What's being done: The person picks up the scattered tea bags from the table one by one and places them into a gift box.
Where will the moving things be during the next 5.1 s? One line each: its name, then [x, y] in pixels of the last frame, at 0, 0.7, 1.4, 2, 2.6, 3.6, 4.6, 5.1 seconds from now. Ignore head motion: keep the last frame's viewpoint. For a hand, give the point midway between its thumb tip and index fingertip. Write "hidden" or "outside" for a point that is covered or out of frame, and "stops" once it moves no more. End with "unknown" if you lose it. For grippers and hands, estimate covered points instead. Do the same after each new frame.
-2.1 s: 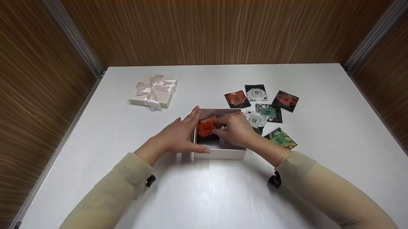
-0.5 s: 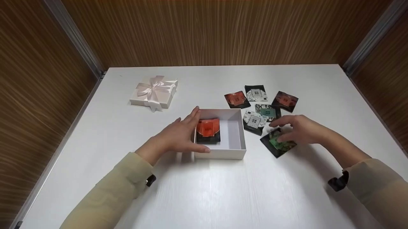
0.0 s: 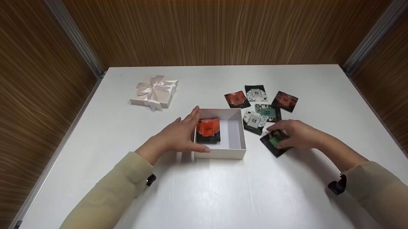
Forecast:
green and black tea bag: [277, 142] [279, 140] [283, 137] [280, 121] [267, 106] [220, 119] [209, 129] [207, 129]
right hand: [275, 137] [275, 134] [280, 123] [283, 114] [273, 101] [227, 115] [215, 124] [215, 122]

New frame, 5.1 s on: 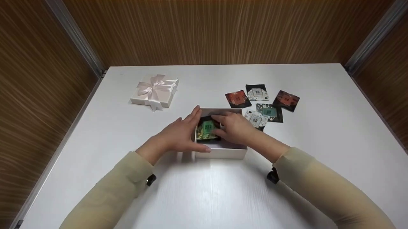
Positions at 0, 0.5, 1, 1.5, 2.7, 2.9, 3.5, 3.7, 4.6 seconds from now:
dark red and black tea bag: [286, 101] [286, 101] [286, 101] [286, 101] [286, 100] [286, 100] [291, 97] [291, 97] [297, 83]
right hand: [215, 122] [250, 90] [292, 80] [297, 90] [295, 95] [295, 95] [298, 94] [298, 93] [309, 81]

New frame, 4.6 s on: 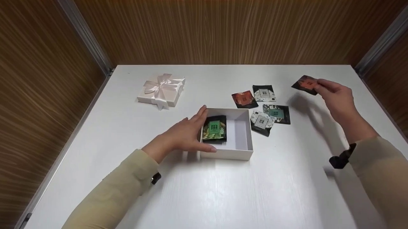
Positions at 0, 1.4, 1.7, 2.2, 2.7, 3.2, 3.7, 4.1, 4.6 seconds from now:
dark red and black tea bag: [307, 85] [224, 122] [222, 125] [215, 128] stops
right hand: [318, 83] [230, 120] [225, 122] [222, 126] [222, 126] [223, 121] [256, 93] [283, 92] [284, 102]

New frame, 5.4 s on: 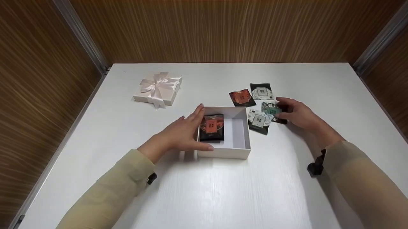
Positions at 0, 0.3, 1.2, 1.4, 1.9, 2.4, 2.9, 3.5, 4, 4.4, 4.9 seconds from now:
teal and black tea bag: [274, 112] [275, 112] [285, 118] [288, 119] [292, 117] [287, 100] [262, 100] [238, 109] [226, 114] [219, 119] [213, 123]
right hand: [279, 105] [279, 105] [288, 108] [292, 108] [296, 112] [294, 96] [271, 97] [247, 108] [234, 113] [227, 118] [223, 122]

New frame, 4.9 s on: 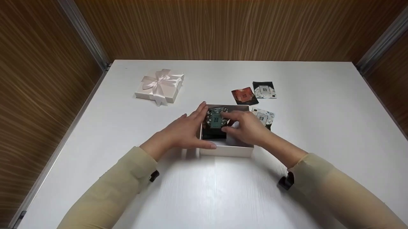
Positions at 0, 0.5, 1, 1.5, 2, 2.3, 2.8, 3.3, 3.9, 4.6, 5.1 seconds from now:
white and black tea bag: [264, 118] [264, 118] [264, 118] [264, 118] [264, 118] [264, 118] [264, 118] [267, 119] [268, 118] [272, 116] [273, 113]
right hand: [225, 120] [223, 121] [222, 121] [231, 106] [269, 94] [274, 101] [269, 110] [267, 112] [266, 112] [270, 111] [274, 108]

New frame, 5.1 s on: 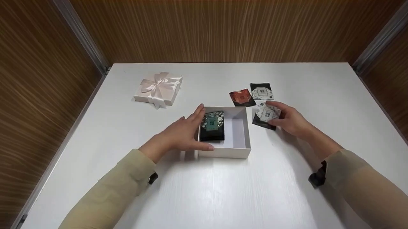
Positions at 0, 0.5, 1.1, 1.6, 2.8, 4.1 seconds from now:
white and black tea bag: [266, 116] [267, 106] [251, 101] [235, 105] [218, 119] [213, 124]
right hand: [271, 110] [273, 100] [258, 99] [242, 104] [223, 116] [219, 120]

